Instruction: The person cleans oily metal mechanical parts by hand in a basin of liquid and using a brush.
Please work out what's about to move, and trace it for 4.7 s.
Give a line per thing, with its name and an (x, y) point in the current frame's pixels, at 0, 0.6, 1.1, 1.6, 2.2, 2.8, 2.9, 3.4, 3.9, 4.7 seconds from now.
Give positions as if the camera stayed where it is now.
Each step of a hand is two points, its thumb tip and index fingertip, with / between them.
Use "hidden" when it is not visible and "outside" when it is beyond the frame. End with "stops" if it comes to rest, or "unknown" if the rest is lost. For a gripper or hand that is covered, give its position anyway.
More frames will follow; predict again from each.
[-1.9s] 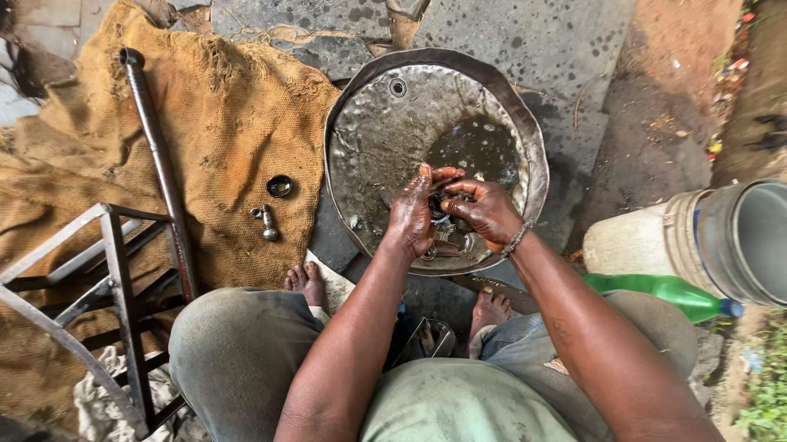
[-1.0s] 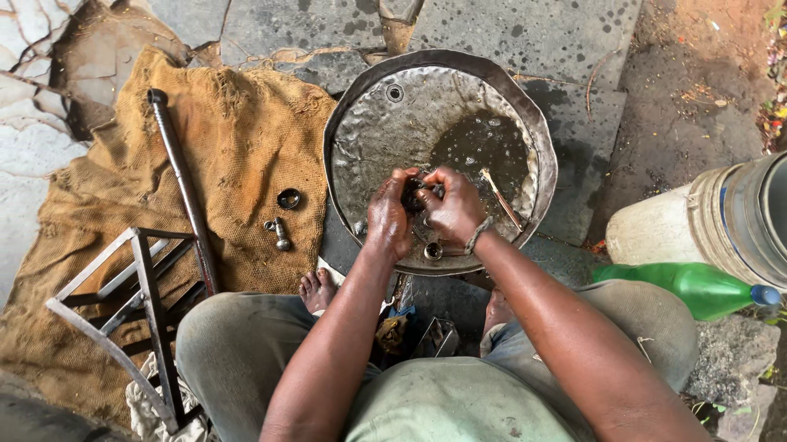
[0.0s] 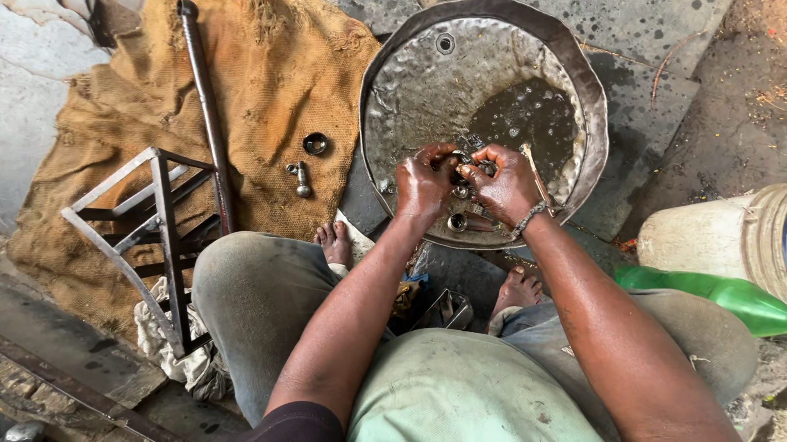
black round bearing cup: (457, 165) (470, 156) (444, 153) (449, 182) (449, 173) (449, 163) (448, 164) (444, 167) (440, 170) (446, 177)
dark gray cleaning rag: (484, 168) (489, 169) (487, 146) (460, 173) (475, 160) (468, 154) (469, 153) (464, 165) (470, 171) (463, 170)
left hand: (453, 160)/(453, 151) (459, 162)/(465, 146) (423, 136)/(450, 148) (432, 145)/(461, 166) (466, 162)/(473, 158) (434, 144)/(444, 144) (451, 149)/(465, 146) (455, 148)/(476, 151) (431, 146)/(450, 144) (442, 145)/(461, 147)
right hand: (464, 172)/(471, 166) (482, 153)/(477, 148) (482, 163)/(483, 132) (451, 182)/(443, 160) (465, 172)/(469, 179) (477, 155)/(476, 154) (466, 156)/(462, 161) (453, 177)/(446, 170) (470, 166)/(463, 164) (464, 184)/(461, 170)

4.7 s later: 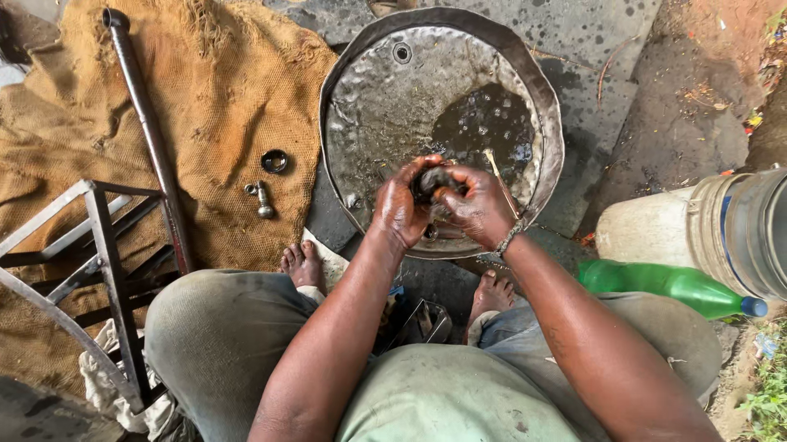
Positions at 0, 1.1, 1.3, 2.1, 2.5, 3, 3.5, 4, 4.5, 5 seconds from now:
black round bearing cup: (422, 188) hidden hidden (418, 166) (411, 169) (418, 181) (418, 172) (419, 176) stops
dark gray cleaning rag: (438, 180) hidden hidden (429, 202) (447, 165) hidden hidden hidden (432, 184) (442, 187)
left hand: (415, 156)/(434, 157) (425, 161)/(434, 174) (422, 159)/(435, 176) (389, 131)/(424, 145) (381, 135)/(414, 136) (415, 148)/(425, 145) (408, 143)/(419, 139) (427, 154)/(436, 146) (416, 155)/(433, 149) (428, 177)/(439, 167)
right hand: (440, 194)/(436, 180) (434, 205)/(430, 199) (431, 208)/(429, 200) (431, 195)/(427, 204) (440, 174)/(443, 159) (422, 201)/(416, 190) (428, 195)/(424, 188) (425, 196)/(420, 181) (428, 194)/(423, 189) (435, 214)/(431, 211)

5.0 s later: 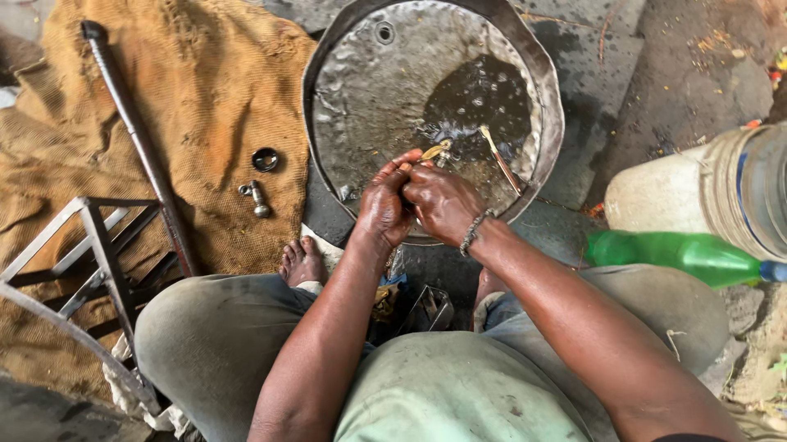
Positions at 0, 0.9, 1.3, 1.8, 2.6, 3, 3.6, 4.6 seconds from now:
dark gray cleaning rag: (415, 179) (433, 182) (417, 162) hidden hidden hidden hidden hidden
left hand: (409, 168)/(419, 156) (377, 145)/(400, 132) (378, 142)/(413, 143) (424, 157)/(441, 154) (398, 146)/(411, 141) (393, 132)/(406, 127) (399, 138)/(428, 146) (398, 144)/(410, 141)
right hand: (418, 206)/(414, 203) (435, 161)/(435, 156) (425, 176)/(419, 165) (433, 176)/(432, 170) (426, 198)/(421, 191) (416, 185)/(412, 174) (419, 190)/(414, 177) (424, 196)/(423, 197)

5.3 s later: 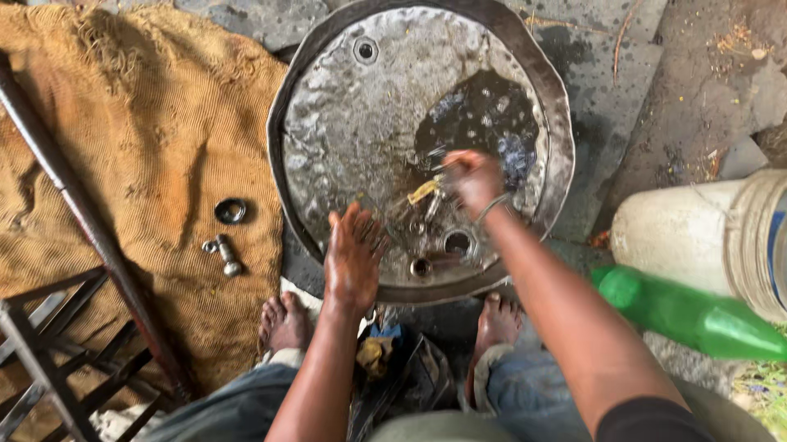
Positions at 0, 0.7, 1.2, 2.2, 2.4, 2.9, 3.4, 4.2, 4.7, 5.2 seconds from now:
dark gray cleaning rag: hidden (480, 132) hidden hidden (448, 230) (448, 230) (448, 230) hidden hidden (438, 165)
metal ball joint stud: (434, 205) (434, 205) (434, 205) (434, 205) (434, 205) (434, 205) (434, 205) (386, 246) (377, 252) (365, 252)
left hand: (330, 223)/(356, 205) (325, 223)/(359, 217) (329, 224)/(363, 219) (336, 227)/(361, 225) (338, 227)/(360, 224) (345, 230)/(362, 229) (355, 236)/(369, 234) (390, 254)/(381, 235) (380, 249)/(371, 237) (343, 231)/(364, 235)
right hand: (448, 168)/(447, 161) (479, 134)/(480, 127) (473, 167)/(469, 161) (435, 208)/(445, 204) (427, 216)/(437, 213) (456, 202)/(460, 202) (458, 194)/(457, 194) (391, 242)/(390, 236) (479, 219)/(468, 207) (429, 168)/(433, 158)

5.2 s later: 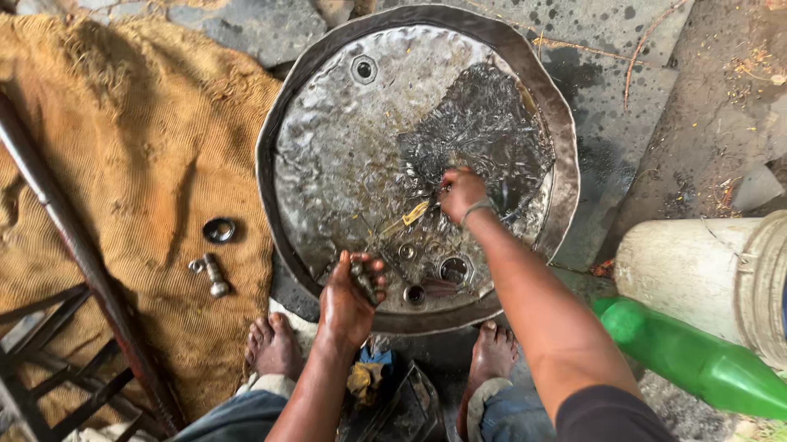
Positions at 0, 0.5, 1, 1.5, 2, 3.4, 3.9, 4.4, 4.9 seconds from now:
dark gray cleaning rag: (443, 188) (426, 225) (399, 287) (451, 348) (430, 293) (433, 309) (404, 351) (420, 351) (422, 313)
metal ball joint stud: (364, 280) (376, 256) (400, 270) (431, 289) (419, 285) (421, 271) (397, 271) (409, 287) (412, 273)
left hand: (342, 253)/(364, 257) (354, 239)/(393, 236) (353, 276)/(422, 268) (420, 288)/(422, 284) (406, 324)/(408, 306) (397, 289)/(403, 284) (404, 291)/(395, 277) (398, 322)/(390, 276) (410, 294)/(394, 266)
right hand: (433, 188)/(437, 177) (373, 284)/(362, 251) (423, 254)/(410, 234) (461, 243)/(448, 248) (451, 203)/(444, 219) (476, 207)/(441, 229) (390, 284)/(384, 256) (403, 292)/(394, 273) (436, 250)/(447, 241)

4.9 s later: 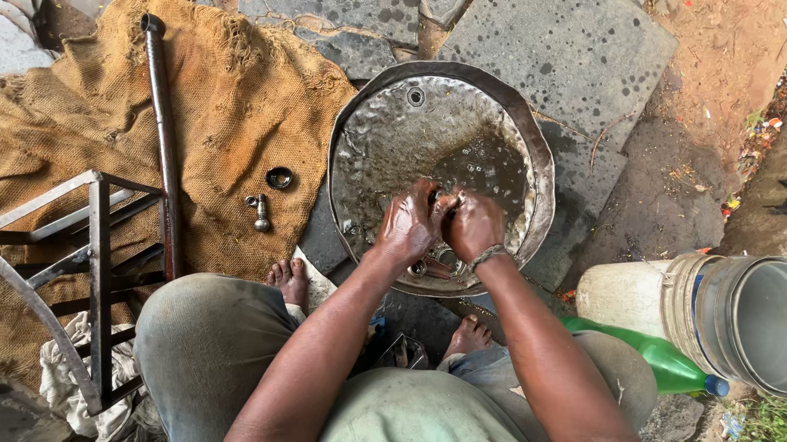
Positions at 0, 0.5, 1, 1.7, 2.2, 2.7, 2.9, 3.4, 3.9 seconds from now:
dark gray cleaning rag: (449, 212) (447, 216) (452, 211) (460, 203) (459, 200) (457, 202) (459, 203) (467, 198) (462, 211)
left hand: (445, 197)/(435, 187) (439, 211)/(449, 190) (450, 221)/(450, 196) (445, 216)/(439, 202) (447, 210)/(439, 194) (449, 208)/(446, 195) (432, 202)/(437, 210) (442, 207)/(441, 197) (438, 194)/(440, 204)
right hand: (456, 203)/(463, 201) (435, 224)/(439, 220) (451, 211)/(459, 215) (470, 212)/(462, 195) (475, 214)/(466, 200) (468, 213)/(464, 204) (471, 205)/(463, 195) (488, 167)/(455, 185) (468, 176)/(465, 186)

